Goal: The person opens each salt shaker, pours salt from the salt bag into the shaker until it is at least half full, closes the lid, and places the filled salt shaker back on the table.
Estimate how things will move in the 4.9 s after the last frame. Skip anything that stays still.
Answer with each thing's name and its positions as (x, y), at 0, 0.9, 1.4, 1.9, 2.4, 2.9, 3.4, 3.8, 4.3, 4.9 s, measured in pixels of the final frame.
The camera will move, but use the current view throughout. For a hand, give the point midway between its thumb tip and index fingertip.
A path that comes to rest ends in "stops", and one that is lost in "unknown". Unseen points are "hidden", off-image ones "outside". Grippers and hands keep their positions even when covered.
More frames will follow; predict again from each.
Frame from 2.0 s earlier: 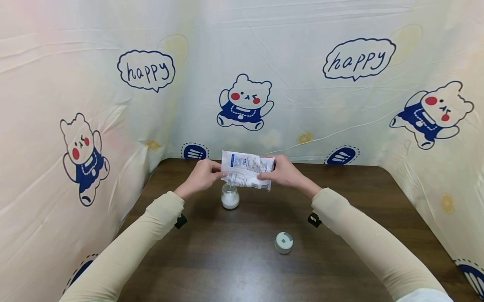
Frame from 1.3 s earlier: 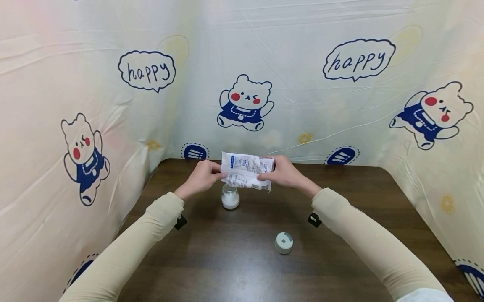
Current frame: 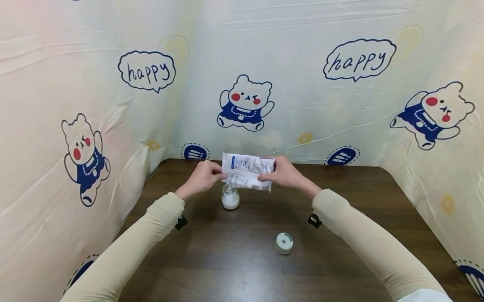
white salt bag with blue print: (248, 172) (253, 175) (255, 177) (255, 179) (257, 182) (259, 186) (265, 189) (274, 190) (284, 197) (297, 197)
left hand: (220, 176) (225, 175) (229, 172) (230, 172) (233, 172) (239, 173) (250, 175) (261, 177) (274, 182) (288, 182)
right hand: (250, 172) (256, 179) (257, 183) (257, 187) (256, 191) (258, 193) (263, 195) (271, 196) (281, 197) (296, 193)

